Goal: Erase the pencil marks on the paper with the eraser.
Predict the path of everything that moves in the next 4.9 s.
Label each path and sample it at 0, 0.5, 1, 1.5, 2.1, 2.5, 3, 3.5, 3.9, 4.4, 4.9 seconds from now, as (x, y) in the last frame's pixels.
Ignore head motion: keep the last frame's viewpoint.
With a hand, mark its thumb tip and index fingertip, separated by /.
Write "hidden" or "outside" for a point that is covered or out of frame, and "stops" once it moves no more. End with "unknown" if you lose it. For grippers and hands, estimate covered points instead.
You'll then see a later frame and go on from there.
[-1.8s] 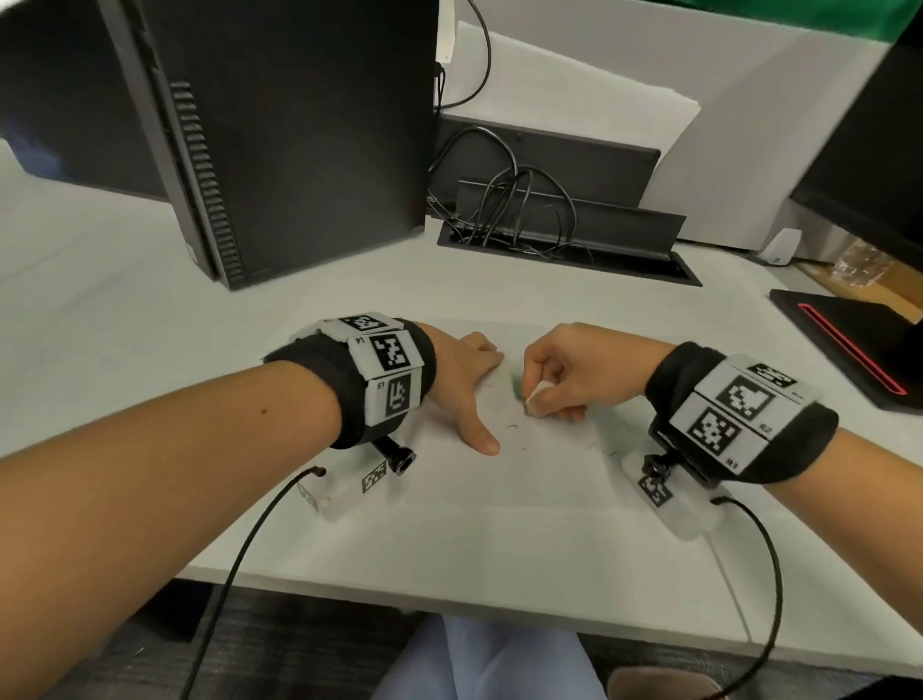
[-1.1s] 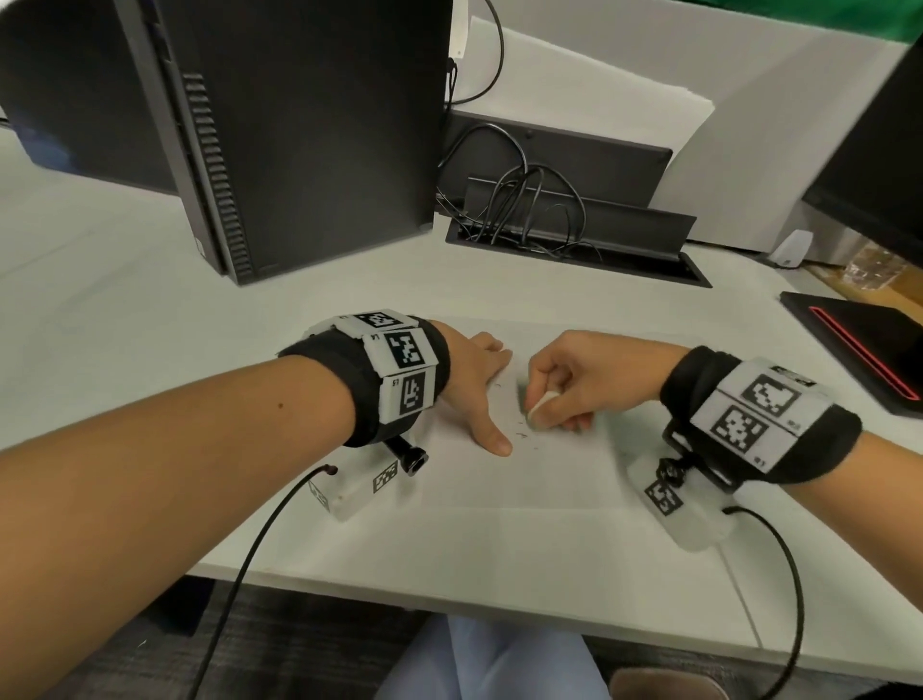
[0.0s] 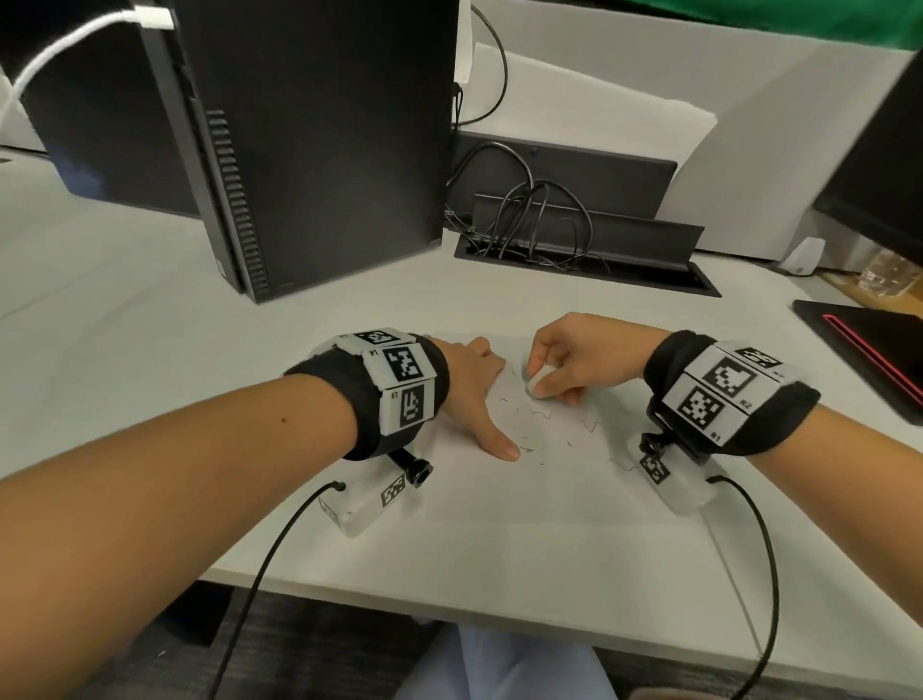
small white eraser: (538, 381) (531, 410) (535, 385) (546, 382) (546, 390) (556, 390) (564, 386) (555, 382) (549, 400) (570, 355) (534, 365)
left hand: (515, 457)/(500, 365) (523, 454)/(514, 363) (524, 455)/(529, 364) (524, 455)/(527, 359) (523, 456)/(526, 360) (523, 455)/(524, 359) (523, 454)/(524, 358) (523, 453)/(523, 358) (523, 450)/(522, 356) (512, 442)/(504, 359) (507, 436)/(493, 357)
right hand: (529, 388)/(531, 379) (521, 425)/(518, 419) (525, 401)/(525, 396) (535, 396)/(535, 390) (538, 407)/(541, 402) (548, 405)/(550, 403) (552, 402)/(556, 399) (541, 399)/(544, 396) (538, 415)/(542, 411) (557, 366)/(559, 360) (522, 381)/(521, 376)

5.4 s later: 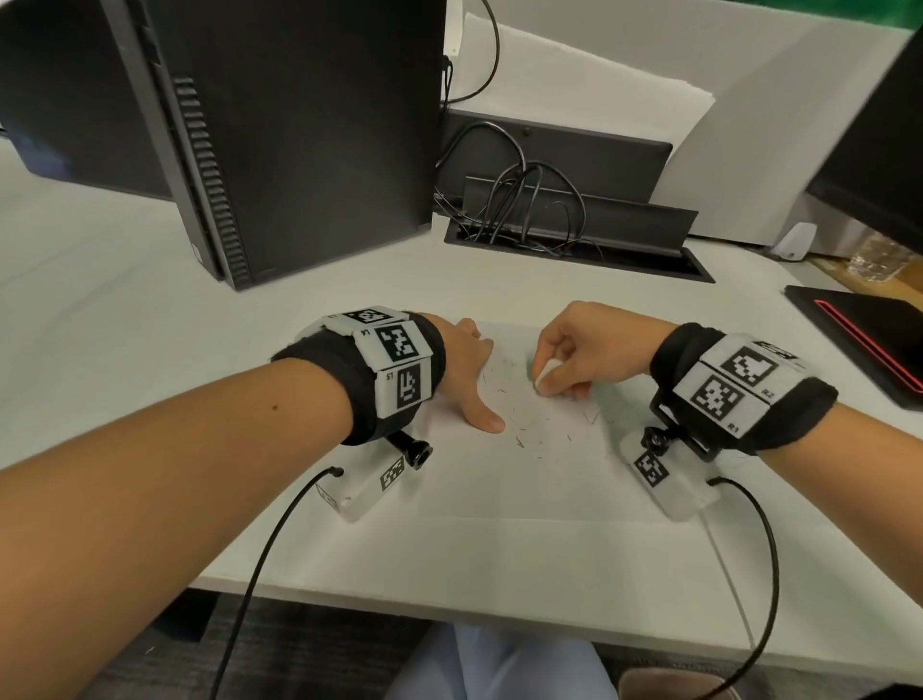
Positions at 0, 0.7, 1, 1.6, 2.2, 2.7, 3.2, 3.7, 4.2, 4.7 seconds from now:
small white eraser: (547, 375) (544, 357) (512, 396) (513, 365) (527, 358) (544, 377) (583, 380) (569, 365) (519, 376) (517, 381)
white paper sheet with pencil marks: (551, 421) (551, 436) (550, 438) (551, 434) (553, 433) (557, 434) (559, 434) (557, 454) stops
left hand: (501, 426)/(487, 340) (495, 430)/(492, 351) (494, 432)/(491, 361) (495, 430)/(485, 358) (498, 428)/(484, 353) (495, 428)/(487, 349) (493, 427)/(486, 349) (490, 413)/(484, 363) (506, 429)/(510, 363) (504, 430)/(504, 366)
right hand: (534, 392)/(533, 387) (533, 370)/(537, 362) (505, 411)/(504, 403) (501, 381)/(506, 377) (515, 373)/(520, 370) (536, 392)/(539, 386) (577, 389)/(578, 388) (556, 370)/(562, 372) (509, 390)/(512, 384) (503, 397)/(506, 393)

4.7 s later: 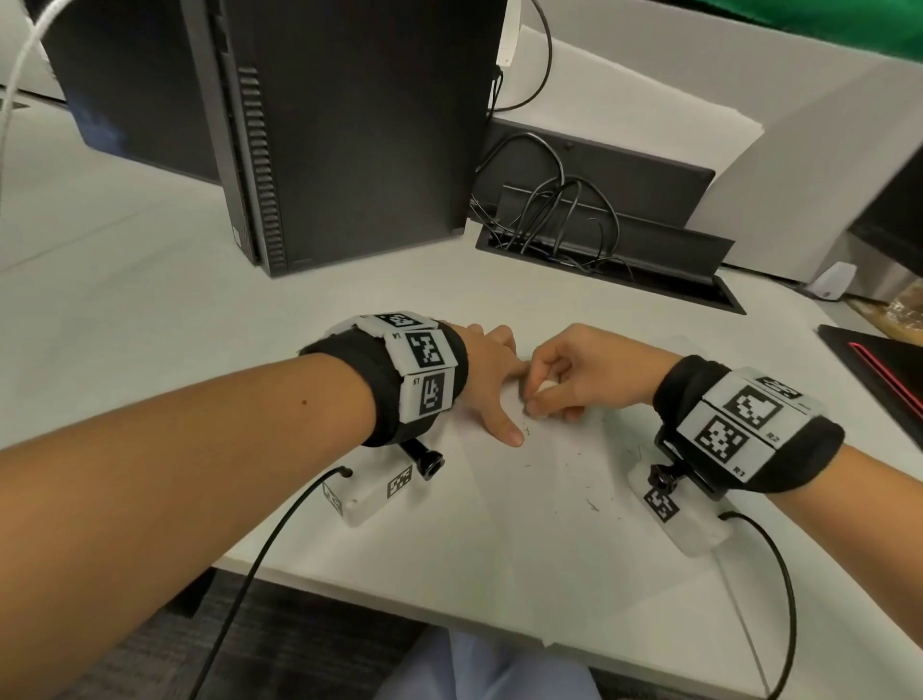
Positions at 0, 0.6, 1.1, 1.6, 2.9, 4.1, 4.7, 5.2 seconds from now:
small white eraser: (541, 394) (552, 383) (573, 376) (571, 376) (573, 393) (576, 376) (568, 377) (588, 355)
left hand: (524, 442)/(527, 377) (522, 445)/(533, 367) (520, 443)/(535, 362) (553, 445)/(549, 372) (549, 446)/(554, 367) (551, 443)/(539, 365) stops
right hand: (525, 409)/(528, 405) (535, 399)/(538, 393) (564, 386)/(563, 377) (560, 391)/(560, 386) (565, 407)/(563, 403) (563, 384)/(566, 382) (558, 388)/(558, 385) (576, 361)/(577, 361)

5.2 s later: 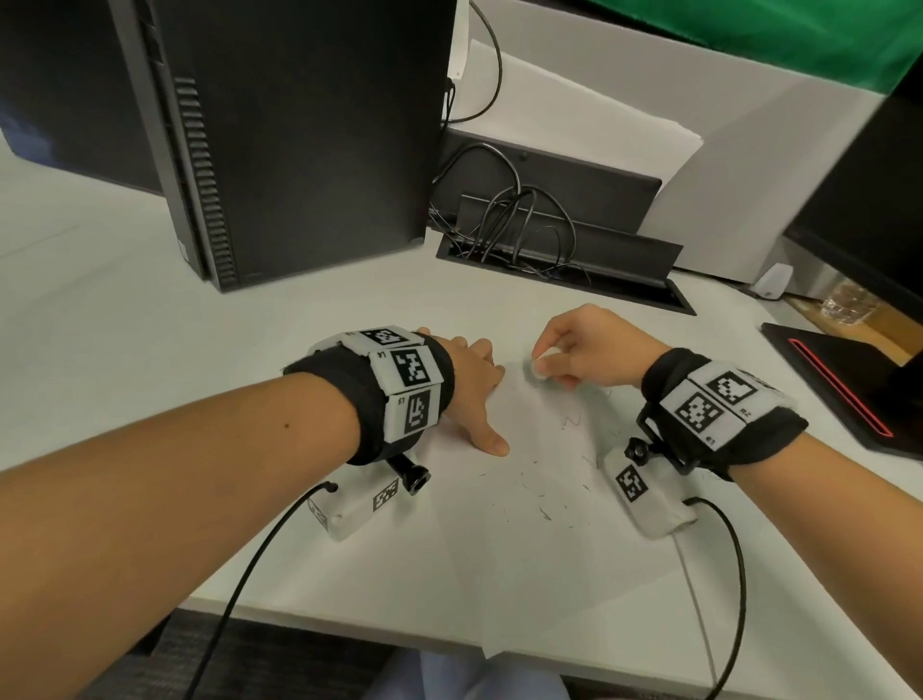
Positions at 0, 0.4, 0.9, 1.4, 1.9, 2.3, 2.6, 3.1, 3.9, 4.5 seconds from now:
small white eraser: (545, 361) (537, 395) (535, 384) (507, 392) (553, 358) (518, 407) (558, 398) (570, 407) stops
left hand: (508, 450)/(497, 374) (509, 449)/(497, 374) (463, 448)/(458, 382) (466, 442)/(478, 373) (461, 445)/(467, 379) (486, 459)/(500, 371) (484, 457)/(499, 370) (463, 444)/(509, 377) (535, 469)/(528, 378) (534, 469)/(527, 380)
right hand: (534, 367)/(535, 366) (529, 410)/(530, 401) (527, 391)/(530, 388) (500, 401)/(499, 398) (541, 364)/(543, 358) (516, 416)/(507, 410) (552, 410)/(545, 409) (565, 417)/(554, 405) (559, 413)/(551, 407) (556, 416)/(550, 410)

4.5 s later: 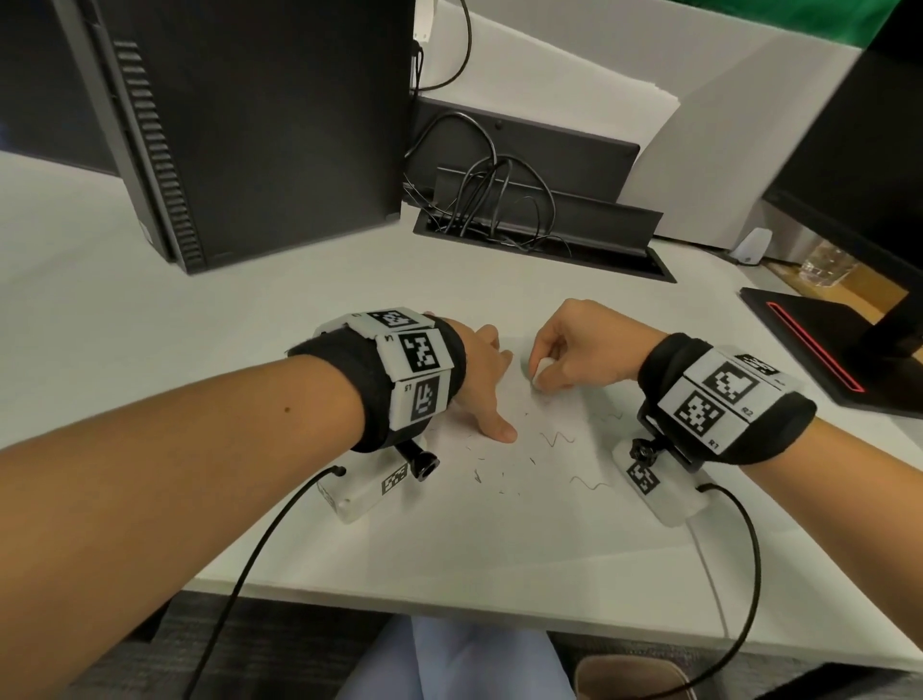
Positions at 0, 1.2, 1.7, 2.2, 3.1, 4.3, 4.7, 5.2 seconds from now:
small white eraser: (542, 372) (539, 396) (555, 379) (563, 370) (527, 383) (546, 386) (542, 356) (541, 366)
left hand: (513, 438)/(506, 352) (527, 436)/(527, 357) (527, 440)/(524, 356) (526, 435)/(523, 354) (525, 436)/(506, 359) (527, 436)/(505, 355) (512, 438)/(498, 355) (515, 437)/(492, 357)
right hand: (534, 386)/(528, 380) (535, 408)/(534, 399) (550, 390)/(546, 388) (557, 385)/(553, 380) (521, 395)/(520, 386) (542, 395)/(538, 387) (536, 366)/(538, 358) (531, 385)/(532, 377)

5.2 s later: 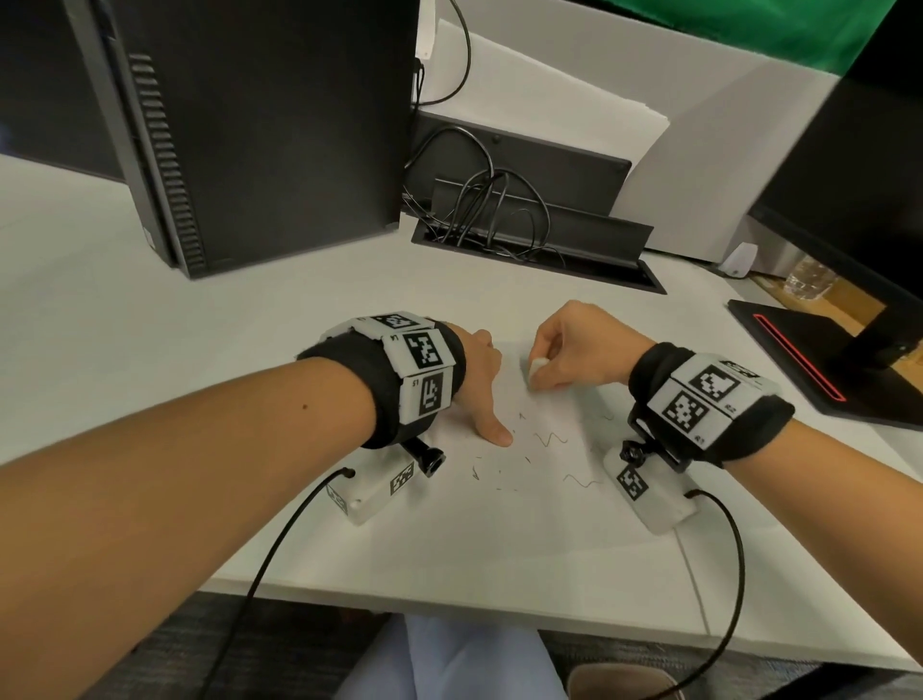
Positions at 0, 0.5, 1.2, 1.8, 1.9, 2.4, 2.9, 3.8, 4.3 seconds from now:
small white eraser: (537, 372) (558, 397) (539, 400) (534, 412) (536, 409) (544, 427) (549, 425) (564, 407) (570, 413)
left hand: (512, 441)/(489, 363) (506, 436)/(491, 360) (510, 471)/(532, 371) (508, 474)/(534, 375) (508, 475)/(534, 374) (507, 473)/(532, 368) stops
right hand: (527, 391)/(529, 383) (550, 410)/(551, 400) (532, 415)/(526, 409) (527, 425)/(523, 421) (527, 424)/(524, 420) (530, 439)/(526, 434) (539, 432)/(534, 429) (554, 423)/(548, 421) (561, 428)/(556, 424)

